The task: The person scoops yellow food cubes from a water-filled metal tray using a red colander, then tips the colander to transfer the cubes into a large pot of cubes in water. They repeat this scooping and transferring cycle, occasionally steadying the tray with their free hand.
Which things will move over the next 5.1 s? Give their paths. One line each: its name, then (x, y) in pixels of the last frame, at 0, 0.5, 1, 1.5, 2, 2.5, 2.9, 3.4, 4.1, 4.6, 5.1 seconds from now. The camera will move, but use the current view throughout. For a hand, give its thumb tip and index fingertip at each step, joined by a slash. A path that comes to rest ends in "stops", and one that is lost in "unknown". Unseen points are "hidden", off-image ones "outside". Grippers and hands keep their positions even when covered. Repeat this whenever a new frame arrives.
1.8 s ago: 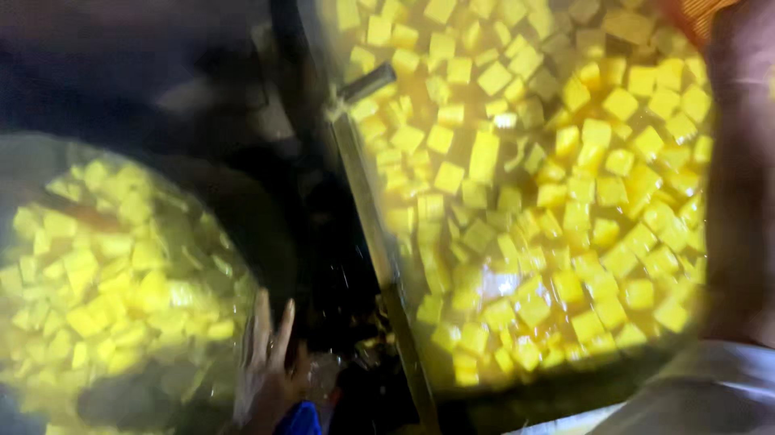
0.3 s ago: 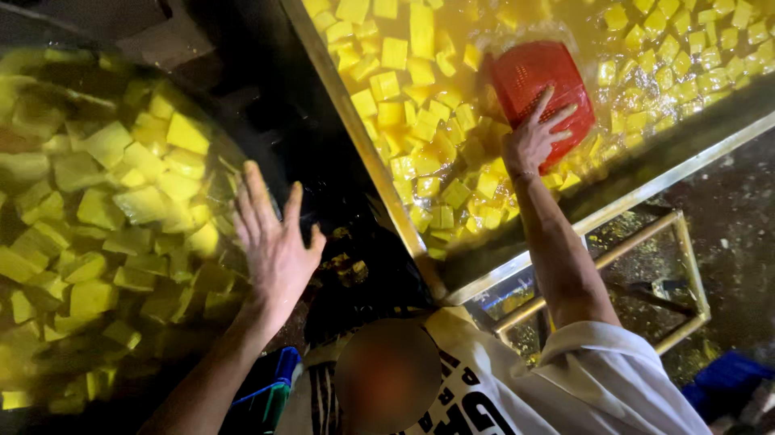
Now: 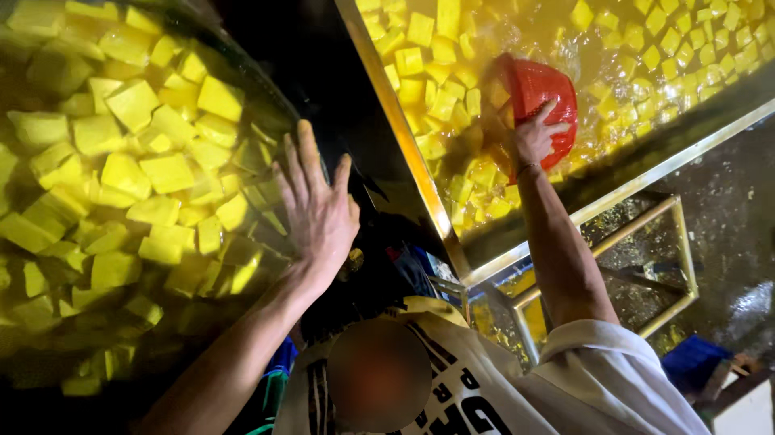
red plastic colander: (538, 115) (501, 115) (489, 106) (475, 80) (481, 72) (494, 67) (524, 57) (395, 9) (224, 55) (109, 74) outside
batch of yellow food cubes: hidden hidden hidden (444, 81) (468, 65) (482, 54) (507, 50) (347, 32) (201, 89) (121, 174) hidden
left hand: (346, 198)/(345, 160) (338, 196)/(336, 162) (305, 208)/(295, 178) (323, 188)/(300, 158) (444, 126)/(410, 103) (465, 94)/(441, 87) (482, 117)/(464, 91) (365, 203)/(304, 166) (233, 193)/(266, 188) (279, 158)/(275, 168) (297, 228)/(241, 204)
right hand: (494, 118)/(563, 95) (513, 109)/(514, 112) (508, 72)/(516, 57) (510, 66)/(518, 42) (525, 84)/(539, 59) (535, 88)/(542, 55) (579, 91)/(594, 43) (547, 12)/outside outside outside (583, 131)/(602, 92)

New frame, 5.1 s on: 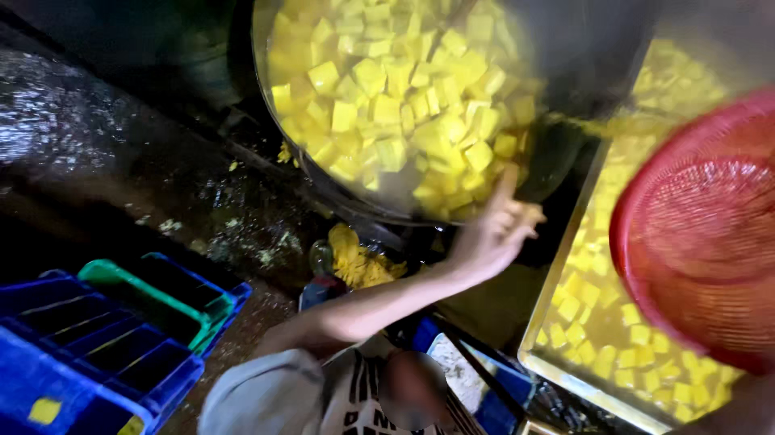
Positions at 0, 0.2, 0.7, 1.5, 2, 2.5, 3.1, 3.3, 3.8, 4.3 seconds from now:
red plastic colander: (721, 236) (629, 303) (600, 302) (598, 305) (602, 322) (731, 279) (690, 187) (680, 194) (649, 256) (628, 316)
left hand: (526, 210)/(506, 173) (422, 197)/(401, 163) (421, 161)/(404, 124) (439, 136)/(425, 100) (541, 251)/(562, 215) (504, 221)/(538, 177) (442, 212)/(470, 186) (453, 204)/(481, 181) (474, 197)/(492, 176) (496, 219)/(513, 194)
right hand: (692, 347)/(725, 333) (607, 373)/(628, 361) (590, 376)/(617, 364) (575, 382)/(603, 367) (570, 393)/(585, 370) (766, 311)/outside (675, 204)/(699, 178) (659, 221)/(677, 193) (624, 288)/(641, 262) (588, 322)/(634, 313)

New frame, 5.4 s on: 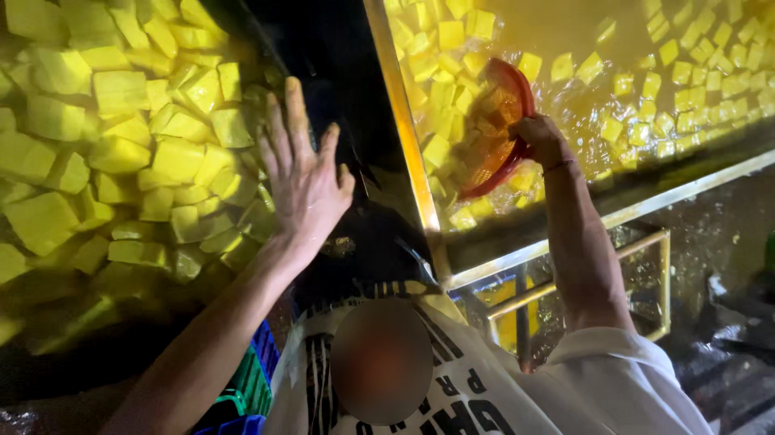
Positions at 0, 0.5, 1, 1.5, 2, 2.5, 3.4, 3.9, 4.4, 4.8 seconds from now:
red plastic colander: (499, 130) (493, 112) (487, 84) (490, 75) (509, 67) (551, 37) (199, 3) outside (490, 1) (519, 131)
batch of yellow food cubes: hidden hidden (452, 81) (472, 65) (498, 54) (517, 26) (169, 37) (44, 117) hidden hidden
left hand: (339, 170)/(332, 130) (297, 172)/(285, 140) (293, 156)/(269, 118) (450, 121)/(412, 93) (482, 95)/(471, 75) (485, 135)/(462, 98) (194, 154)/(233, 157) (269, 128)/(273, 128) (237, 231)/(220, 205) (117, 201)/(23, 193)
right hand: (510, 125)/(511, 125) (509, 76)/(518, 62) (525, 78)/(534, 53) (532, 92)/(548, 70) (548, 96)/(560, 66) (634, 76)/(654, 20) outside outside (596, 137)/(659, 63) (538, 218)/(568, 185)

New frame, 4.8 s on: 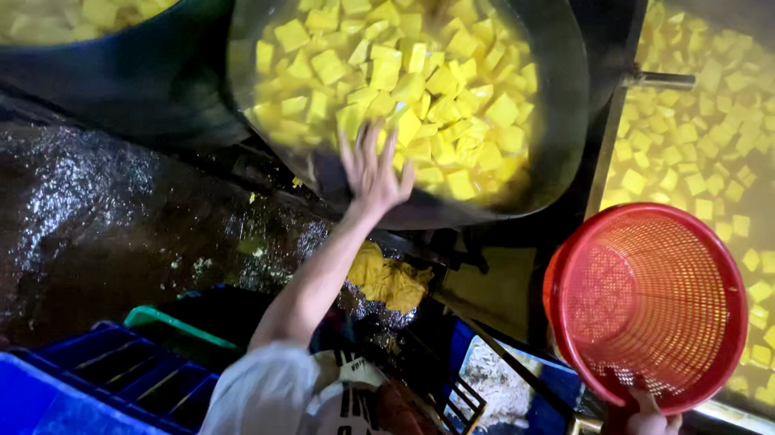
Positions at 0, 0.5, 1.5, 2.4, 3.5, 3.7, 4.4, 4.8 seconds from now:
red plastic colander: (647, 307) (646, 308) (665, 339) hidden (696, 191) (698, 230) (684, 307) (657, 314)
left hand: (412, 153)/(396, 115) (419, 130)/(394, 89) (562, 302)/(583, 267) (487, 233)/(504, 204) (508, 221)/(524, 189) (514, 224)/(529, 189) (540, 240)/(547, 198) (544, 249)/(554, 207)
right hand: (636, 389)/(673, 379) (639, 384)/(681, 378) (628, 418)/(637, 389) outside (675, 226)/(695, 198) (676, 269)/(694, 238) (645, 305)/(701, 303) (641, 305)/(683, 316)

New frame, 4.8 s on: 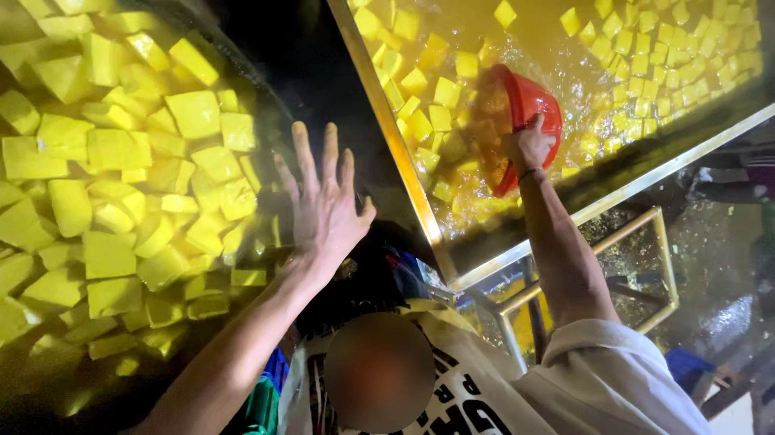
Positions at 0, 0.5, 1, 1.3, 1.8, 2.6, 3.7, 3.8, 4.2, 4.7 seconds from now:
red plastic colander: (521, 128) (482, 131) (471, 125) (462, 111) (451, 96) (491, 83) outside outside outside outside
batch of yellow food cubes: hidden hidden hidden (424, 117) (424, 90) (475, 70) outside outside outside outside
left hand: (369, 203)/(344, 152) (367, 199)/(340, 151) (341, 203)/(311, 163) (323, 200)/(295, 166) (416, 166)/(396, 130) (468, 113)/(443, 87) outside outside outside outside
right hand: (504, 131)/(541, 112) (489, 127)/(488, 127) (492, 88)/(495, 71) (496, 82)/(498, 62) (505, 94)/(512, 66) (537, 99)/(543, 68) unknown

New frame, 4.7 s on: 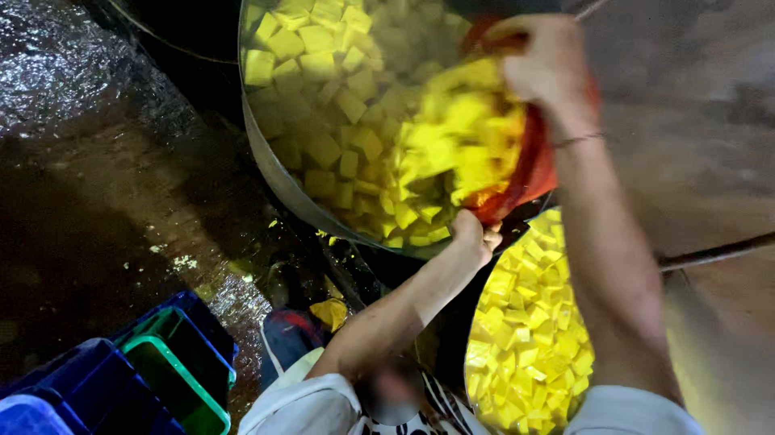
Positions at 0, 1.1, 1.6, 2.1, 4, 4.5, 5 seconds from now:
red plastic colander: (533, 121) (620, 238) (612, 293) (618, 424) (612, 410) (622, 367) (610, 343)
left hand: (475, 197)/(489, 191) (416, 128)/(412, 94) (423, 115)/(420, 80) (470, 304)/(467, 284) unknown
right hand: (503, 61)/(496, 36) (620, 330)/(642, 305) (604, 382)/(632, 361) outside (622, 420)/(629, 426) (621, 379)/(619, 383) (603, 372)/(601, 365)

